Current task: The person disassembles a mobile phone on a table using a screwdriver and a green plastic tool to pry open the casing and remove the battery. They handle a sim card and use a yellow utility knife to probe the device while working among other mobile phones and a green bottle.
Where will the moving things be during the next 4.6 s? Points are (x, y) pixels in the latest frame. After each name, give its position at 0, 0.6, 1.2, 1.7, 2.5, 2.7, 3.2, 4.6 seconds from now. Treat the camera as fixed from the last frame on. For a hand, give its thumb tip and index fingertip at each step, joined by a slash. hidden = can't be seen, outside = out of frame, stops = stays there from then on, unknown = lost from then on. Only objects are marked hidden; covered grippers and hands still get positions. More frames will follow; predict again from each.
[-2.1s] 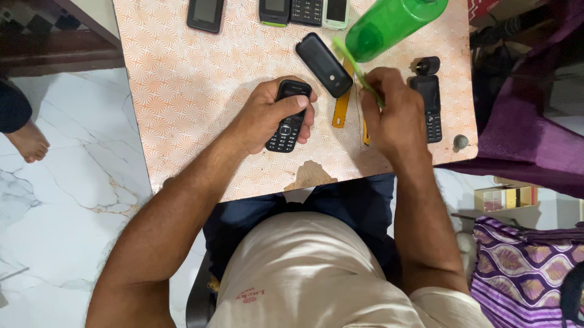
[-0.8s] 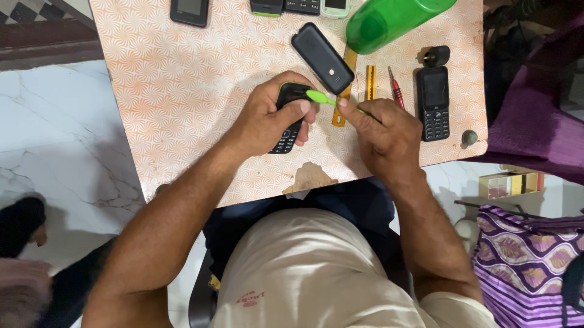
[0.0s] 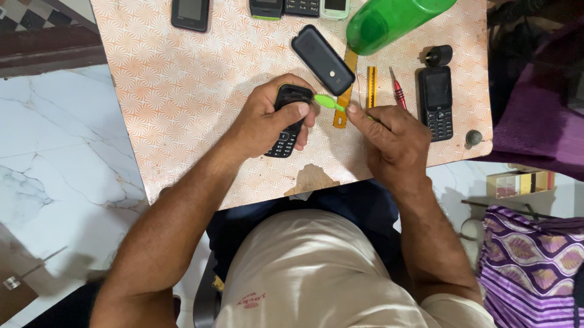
green toothbrush: (360, 114) (343, 111) (355, 115) (350, 117) (345, 115) (334, 113) (337, 112) (339, 108)
right hand: (369, 125)/(349, 109) (353, 123)/(334, 108) (365, 128)/(344, 110) (356, 126)/(338, 111) (353, 124)/(335, 110) (343, 122)/(327, 109) (347, 123)/(331, 107) (350, 118)/(332, 104)

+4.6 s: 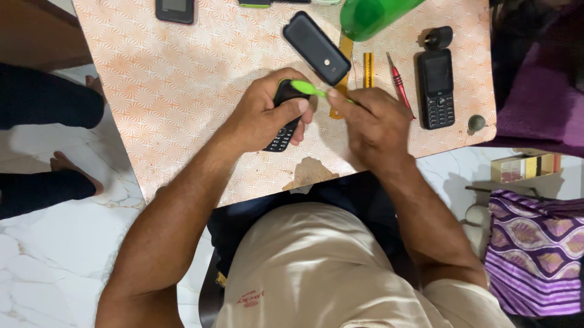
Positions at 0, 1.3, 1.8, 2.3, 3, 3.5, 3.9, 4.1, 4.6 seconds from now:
black keypad phone with green trim: (286, 116) (288, 117) (292, 114) (295, 115) (295, 118) (295, 122) (303, 130) stops
green toothbrush: (337, 97) (325, 107) (332, 104) (340, 103) (345, 107) (354, 109) (360, 119) (366, 123) (363, 123)
left hand: (306, 102)/(311, 95) (307, 103)/(314, 92) (309, 102)/(317, 90) (310, 101)/(315, 77) (311, 103)/(315, 87) (311, 107)/(315, 88) (316, 120)/(323, 101) stops
right hand: (349, 107)/(329, 93) (334, 115)/(313, 100) (334, 112)/(321, 97) (344, 113)/(331, 92) (341, 116)/(335, 103) (349, 118)/(343, 98) (353, 125)/(349, 112) (361, 128)/(354, 114) (363, 135)/(354, 117)

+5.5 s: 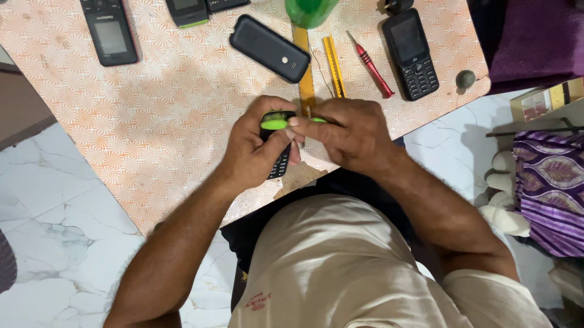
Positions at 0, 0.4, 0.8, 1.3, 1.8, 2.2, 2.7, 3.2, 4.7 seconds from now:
black keypad phone with green trim: (276, 145) (278, 147) (277, 144) (275, 140) (274, 142) (277, 146) (277, 146) (277, 147) (266, 134)
green toothbrush: (310, 121) (310, 117) (309, 123) (345, 110) (335, 126) (345, 100) (328, 122) (322, 125) (288, 155)
red screwdriver: (370, 65) (370, 65) (370, 65) (370, 65) (370, 65) (370, 65) (370, 65) (370, 65) (364, 123)
left hand: (290, 128)/(293, 108) (291, 128)/(292, 109) (291, 128)/(296, 111) (286, 133)/(293, 110) (289, 135)/(291, 110) (291, 139)/(295, 119) (288, 141)/(296, 122) (289, 142)/(297, 123) (278, 122)/(280, 106)
right hand: (319, 125)/(295, 123) (313, 120)/(290, 116) (312, 125)/(290, 121) (350, 114)/(332, 106) (346, 129)/(318, 120) (342, 104)/(334, 86) (332, 126)/(325, 98) (325, 131)/(318, 102) (323, 126)/(324, 111)

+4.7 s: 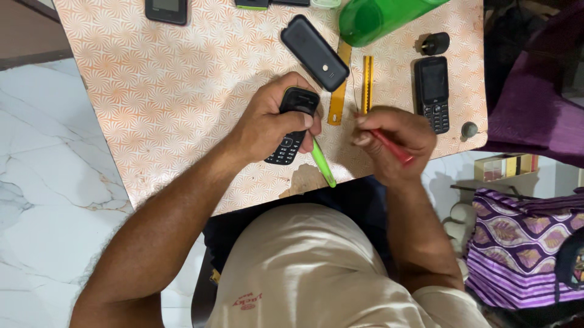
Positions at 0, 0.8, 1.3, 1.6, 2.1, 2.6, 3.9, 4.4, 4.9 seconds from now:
black keypad phone with green trim: (292, 126) (292, 128) (292, 129) (293, 129) (292, 127) (293, 127) (282, 115) (266, 101) (261, 99)
red screwdriver: (381, 138) (363, 114) (362, 114) (367, 113) (389, 98) (385, 107) (386, 97) stops
left hand: (308, 117)/(313, 103) (306, 121)/(312, 106) (308, 121)/(314, 106) (309, 120)/(314, 104) (308, 122)/(313, 107) (309, 120)/(313, 105) (296, 106)/(302, 88) (279, 87)/(281, 66) (274, 85)/(275, 63)
right hand: (356, 130)/(361, 117) (350, 118)/(365, 107) (348, 117)/(364, 107) (353, 115)/(370, 106) (378, 104)/(399, 77) (369, 116)/(388, 86) (374, 100)/(388, 85) stops

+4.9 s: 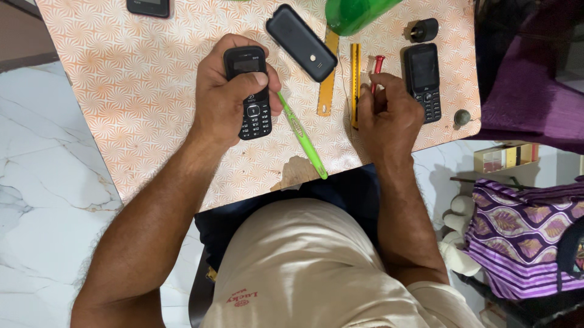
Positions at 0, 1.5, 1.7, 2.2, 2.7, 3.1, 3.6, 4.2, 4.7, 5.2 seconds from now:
black keypad phone with green trim: (249, 92) (268, 113) (268, 115) (271, 117) (268, 116) (267, 115) (272, 117) (271, 110) stops
yellow utility knife: (355, 87) (379, 85) (368, 115) (373, 97) (364, 100) (367, 110) (355, 119) (348, 110) (346, 108) (343, 109)
left hand: (261, 77)/(262, 55) (283, 106)/(291, 90) (285, 108)/(292, 95) (287, 110)/(297, 95) (287, 109)/(295, 94) (288, 109)/(294, 93) (291, 112)/(298, 101) (290, 106)/(296, 95) stops
right hand: (365, 89)/(374, 79) (368, 90)/(377, 85) (358, 109)/(367, 103) (371, 95)/(374, 79) (355, 92)/(367, 82) (357, 97)/(367, 90) (338, 111)/(348, 102) (333, 108)/(347, 100) (332, 106)/(345, 99) (329, 106)/(343, 97)

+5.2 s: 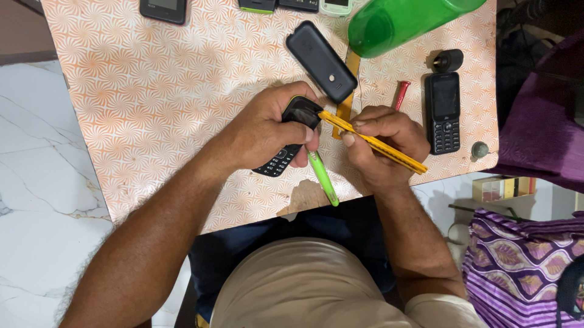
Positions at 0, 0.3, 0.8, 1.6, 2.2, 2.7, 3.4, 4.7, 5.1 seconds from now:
black keypad phone with green trim: (288, 136) (288, 136) (289, 136) (289, 138) (288, 127) (259, 111) (278, 127) (286, 137) (286, 157)
green toothbrush: (317, 165) (317, 165) (317, 165) (317, 165) (317, 165) (308, 143) (352, 131) (353, 141) (377, 142)
yellow utility knife: (372, 142) (372, 141) (373, 140) (406, 128) (400, 141) (381, 133) stops
left hand: (309, 133)/(319, 122) (310, 133)/(320, 121) (310, 133)/(318, 123) (309, 134)/(318, 121) (306, 117)/(314, 105) (283, 86)/(286, 62) (293, 123)/(312, 100) (318, 137)/(316, 124) (301, 159)/(320, 138)
right hand: (348, 134)/(365, 126) (347, 134)/(363, 126) (348, 134)/(365, 126) (381, 127)/(389, 117) (395, 122)/(392, 111) (308, 161)/(308, 129) (354, 141)/(355, 123) (358, 151)/(351, 134) (355, 149)/(361, 129)

